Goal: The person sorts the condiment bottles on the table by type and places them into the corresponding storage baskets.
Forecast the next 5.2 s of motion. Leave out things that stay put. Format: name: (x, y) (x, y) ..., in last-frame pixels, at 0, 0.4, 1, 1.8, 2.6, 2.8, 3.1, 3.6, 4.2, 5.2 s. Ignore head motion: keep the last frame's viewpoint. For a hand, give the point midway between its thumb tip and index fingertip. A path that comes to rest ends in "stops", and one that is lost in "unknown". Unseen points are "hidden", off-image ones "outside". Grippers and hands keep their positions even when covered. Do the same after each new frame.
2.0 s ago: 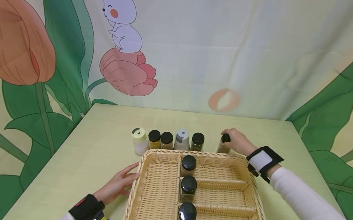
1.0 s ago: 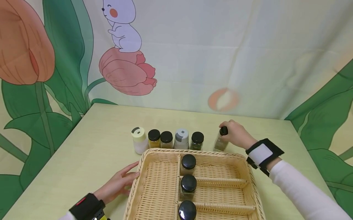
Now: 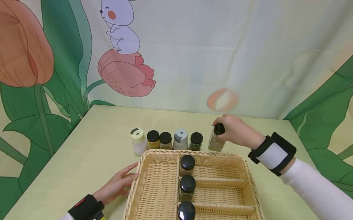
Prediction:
black-lidded jar of beige spice: (217, 137) (214, 147) (208, 158) (204, 165) stops
right hand: (207, 129) (204, 138) (199, 148) (196, 155) (195, 158) (194, 158) (193, 159) (192, 159) (192, 160) (189, 150)

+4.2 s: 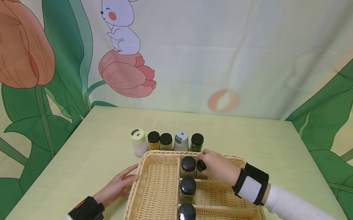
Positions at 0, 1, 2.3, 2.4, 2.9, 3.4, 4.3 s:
right hand: (192, 161) (190, 151) (190, 135) stops

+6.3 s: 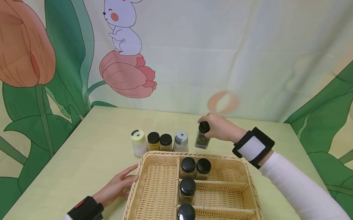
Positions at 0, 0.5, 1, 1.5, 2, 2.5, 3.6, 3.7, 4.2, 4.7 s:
black-lidded jar of green herbs: (203, 135) (206, 137) (207, 142) (209, 151) (209, 161) (209, 171) (206, 184) (205, 185) (204, 188) (203, 191)
right hand: (195, 126) (197, 128) (199, 132) (201, 141) (200, 151) (200, 160) (196, 175) (196, 175) (196, 178) (195, 181)

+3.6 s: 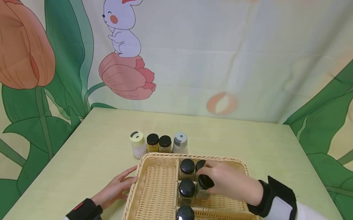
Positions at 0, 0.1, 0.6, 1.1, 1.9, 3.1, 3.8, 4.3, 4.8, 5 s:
black-lidded jar of green herbs: (205, 186) (204, 186) (203, 190) (202, 193) stops
right hand: (195, 176) (195, 176) (195, 180) (194, 182) (193, 185) (192, 183) (202, 168) (220, 164) (237, 166) (239, 170)

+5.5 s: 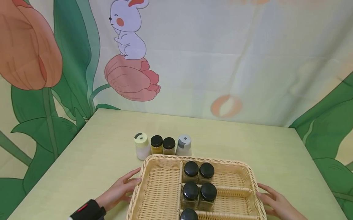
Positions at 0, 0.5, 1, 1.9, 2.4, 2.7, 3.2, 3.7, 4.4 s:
left hand: (141, 165) (141, 165) (142, 165) (135, 139) (140, 133) (144, 133) (147, 135) (147, 137) (143, 132)

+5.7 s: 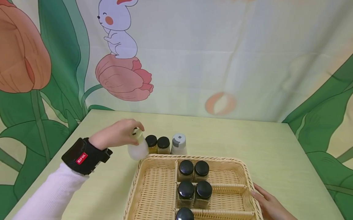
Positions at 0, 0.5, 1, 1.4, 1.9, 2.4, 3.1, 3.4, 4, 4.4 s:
white shaker with pale yellow lid: (138, 145) (148, 155) (153, 163) (156, 168) (158, 170) (160, 170) stops
left hand: (141, 134) (150, 145) (155, 153) (158, 157) (161, 161) (163, 160) (165, 161) (165, 162) (166, 163) (169, 160)

